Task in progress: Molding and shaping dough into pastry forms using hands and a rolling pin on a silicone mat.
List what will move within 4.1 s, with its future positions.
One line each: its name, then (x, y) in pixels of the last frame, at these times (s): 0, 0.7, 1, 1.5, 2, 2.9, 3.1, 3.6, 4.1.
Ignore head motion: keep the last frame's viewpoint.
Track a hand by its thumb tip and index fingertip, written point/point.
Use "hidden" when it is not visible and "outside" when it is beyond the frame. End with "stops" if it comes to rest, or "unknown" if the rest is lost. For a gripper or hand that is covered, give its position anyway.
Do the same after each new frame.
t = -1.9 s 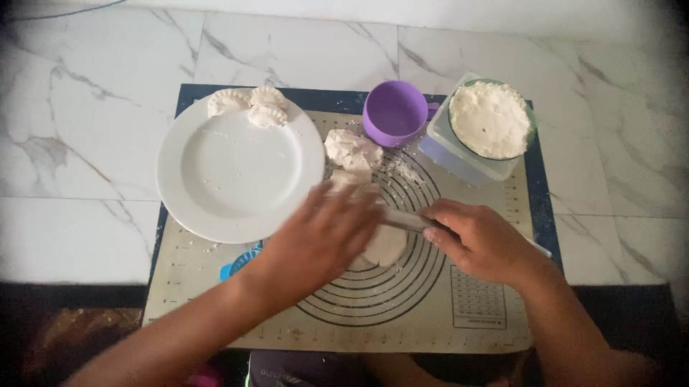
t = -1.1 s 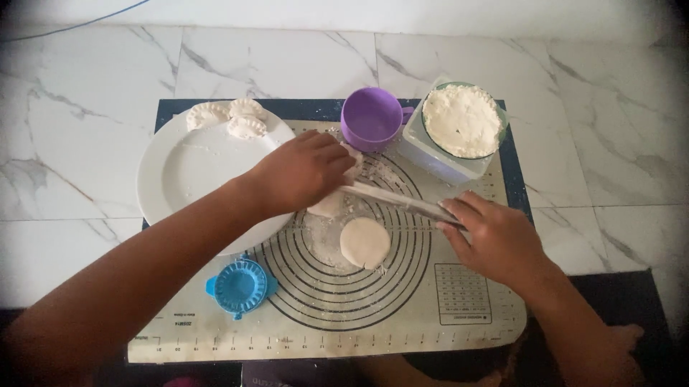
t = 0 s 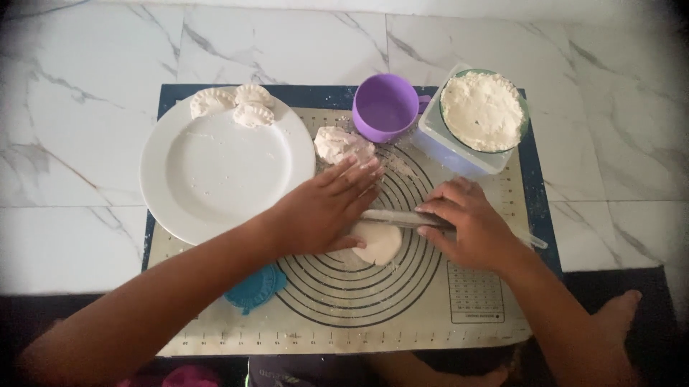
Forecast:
metal rolling pin: (415, 219) (405, 232) (408, 239) (409, 251) (410, 274) (413, 278) (417, 269) (441, 202) (439, 203)
smooth white dough portion: (376, 240) (377, 241) (380, 241) (381, 241) (384, 242) (378, 254) stops
left hand: (366, 246)/(379, 186) (361, 266)/(375, 213) (356, 278)/(377, 226) (358, 309)/(376, 257) (373, 235)/(372, 218) (354, 256)/(371, 245) (360, 309)/(375, 254) (385, 198)/(382, 183) (381, 173)/(381, 173)
right hand: (419, 228)/(419, 211) (409, 235)/(401, 208) (409, 246)/(402, 219) (425, 271)/(413, 243) (421, 280)/(417, 273) (427, 285)/(420, 279) (435, 273)/(430, 264) (438, 211)/(430, 196) (447, 216)/(433, 200)

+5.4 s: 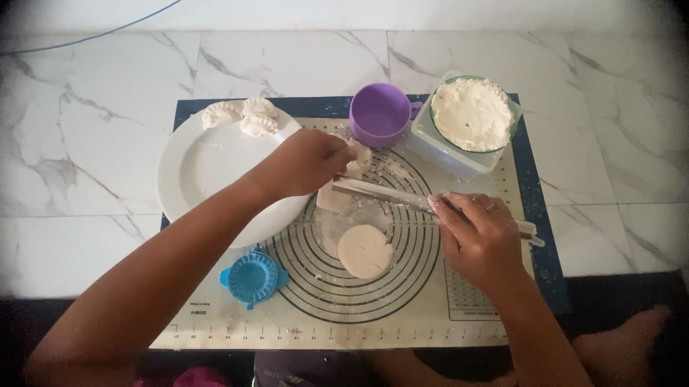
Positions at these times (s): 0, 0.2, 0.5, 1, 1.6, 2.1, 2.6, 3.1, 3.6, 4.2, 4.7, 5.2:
metal rolling pin: (432, 205) (434, 203) (436, 201) (432, 207) (398, 225) (392, 229) (389, 246) (389, 266) (441, 229) (430, 215) (428, 221) (455, 222)
left hand: (347, 153)/(351, 164) (350, 153)/(356, 149) (351, 161)/(348, 159) (341, 148)/(341, 147) (366, 230)/(368, 191) (360, 245)/(373, 204) (354, 280)/(362, 230) (352, 293)/(362, 271) (326, 172)/(322, 168) (395, 205)/(403, 187) (365, 164)/(366, 163) (343, 157)/(352, 151)
right hand: (436, 214)/(431, 202) (439, 212)/(434, 200) (442, 211)/(437, 199) (438, 218)/(434, 203) (408, 237)/(402, 219) (398, 235)/(388, 207) (398, 270)/(392, 234) (405, 282)/(397, 265) (457, 255)/(456, 227) (433, 226)/(430, 204) (420, 224)/(416, 208) (458, 234)/(455, 214)

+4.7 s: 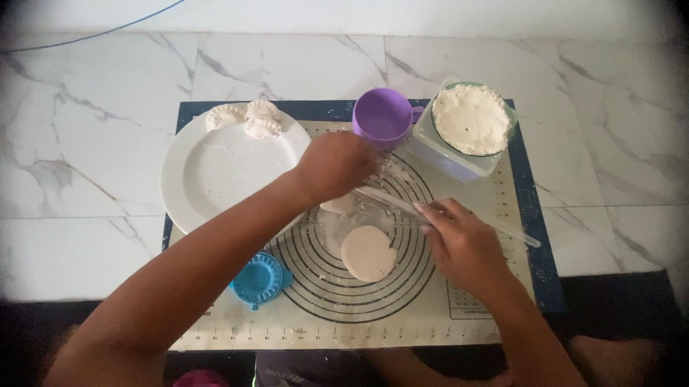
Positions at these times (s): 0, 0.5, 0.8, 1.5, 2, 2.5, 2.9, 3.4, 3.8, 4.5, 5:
metal rolling pin: (433, 219) (458, 221) (461, 224) (471, 229) stops
smooth white dough portion: (368, 254) (368, 254) (368, 254) (368, 254) (358, 252) (325, 273) (392, 198) (385, 186) (393, 184) (399, 188) (401, 189)
left hand: (370, 164)/(371, 164) (350, 157)/(358, 152) (364, 164)/(355, 158) (341, 161)/(331, 160) (336, 164)/(332, 162) (332, 156)/(329, 156) (320, 148)/(321, 153) (320, 145)/(321, 153) (324, 142)/(327, 155) stops
right hand: (424, 223)/(420, 207) (460, 232)/(456, 213) (464, 235)/(463, 215) (387, 267)/(389, 229) (352, 266)/(355, 242) (308, 295)/(305, 264) (425, 168)/(384, 156) (401, 158)/(379, 166) (396, 158)/(384, 172) (400, 156)/(398, 177) (402, 158)/(405, 180)

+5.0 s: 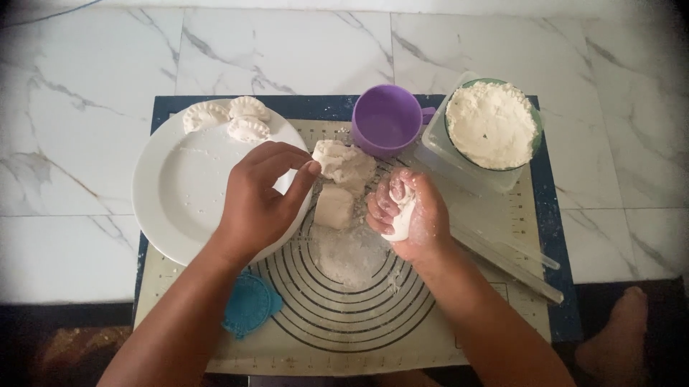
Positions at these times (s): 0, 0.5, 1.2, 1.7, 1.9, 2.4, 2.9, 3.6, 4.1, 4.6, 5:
smooth white dough portion: (402, 214) (410, 203) (406, 182) (402, 187) (405, 186) (405, 194) (409, 202) (393, 200) (407, 213) (397, 193) (400, 213)
right hand: (403, 173)/(405, 198) (425, 160)/(411, 182) (420, 150)/(390, 145) (410, 155)/(389, 147) (417, 157)/(399, 147) (410, 168)/(400, 169) (409, 172)/(411, 181) (398, 173)/(385, 157) (422, 157)/(407, 190) (405, 162)/(387, 157) (404, 162)/(397, 190)

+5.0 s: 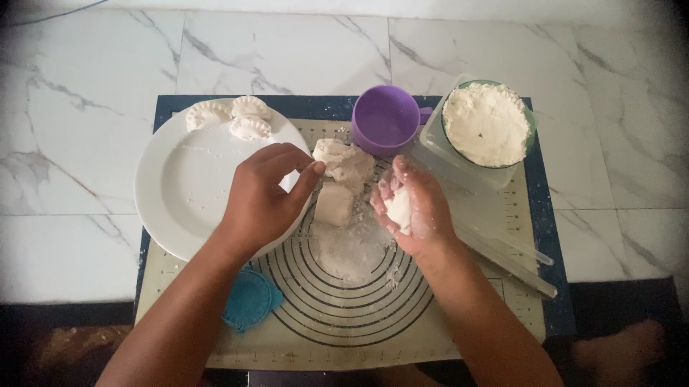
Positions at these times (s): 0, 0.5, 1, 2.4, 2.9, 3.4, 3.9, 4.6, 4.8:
smooth white dough portion: (399, 207) (389, 176) (399, 195) (399, 207) (396, 194) (396, 191) (406, 219) (360, 188) (362, 192)
left hand: (315, 162)/(316, 174) (316, 162)/(316, 176) (315, 164)/(318, 174) (304, 166)/(309, 175) (306, 164)/(309, 177) (310, 163)/(310, 175) (309, 162)/(309, 172) (347, 212)/(349, 172) (350, 212)/(353, 179)
right hand: (403, 158)/(396, 185) (407, 155)/(388, 144) (411, 155)/(391, 164) (409, 165)/(395, 190) (401, 166)/(382, 158) (415, 160)/(390, 154) (423, 155)/(419, 198) (365, 198)/(377, 168) (351, 206)/(359, 176)

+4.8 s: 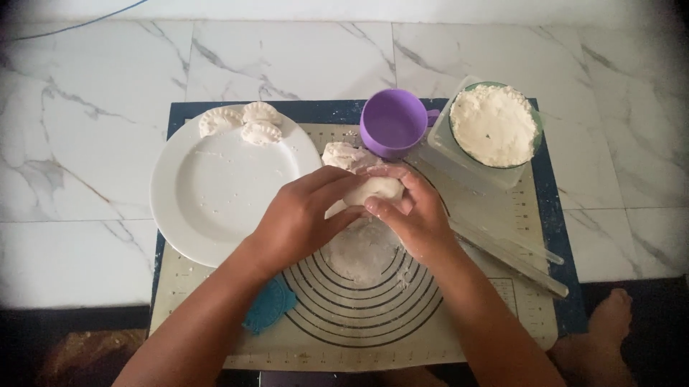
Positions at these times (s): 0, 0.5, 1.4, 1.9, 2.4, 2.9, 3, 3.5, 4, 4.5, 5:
smooth white dough portion: (374, 191) (375, 194) (378, 197) (382, 199) (386, 196) (404, 187) (412, 186) (410, 172) (420, 186) (429, 181) (405, 179)
small dough scrap: hidden hidden hidden hidden (355, 203) (345, 185) (343, 183) (333, 217) (324, 248) (332, 245) (314, 267)
left hand: (363, 211)/(366, 179) (360, 211)/(363, 183) (363, 217)/(368, 190) (363, 215)/(370, 188) (364, 214)/(371, 188) (351, 193)/(353, 171) (351, 191)/(353, 168) (340, 198)/(360, 184) (344, 204)/(359, 188) (327, 255)/(343, 233) (309, 268)/(314, 254)
right hand: (364, 206)/(370, 176) (369, 206)/(367, 187) (364, 210)/(371, 189) (379, 203)/(376, 183) (373, 205)/(374, 185) (391, 192)/(395, 174) (401, 184)/(407, 168) (430, 159)/(412, 144) (442, 155)/(416, 163) (455, 152)/(427, 157) (427, 163)/(407, 156)

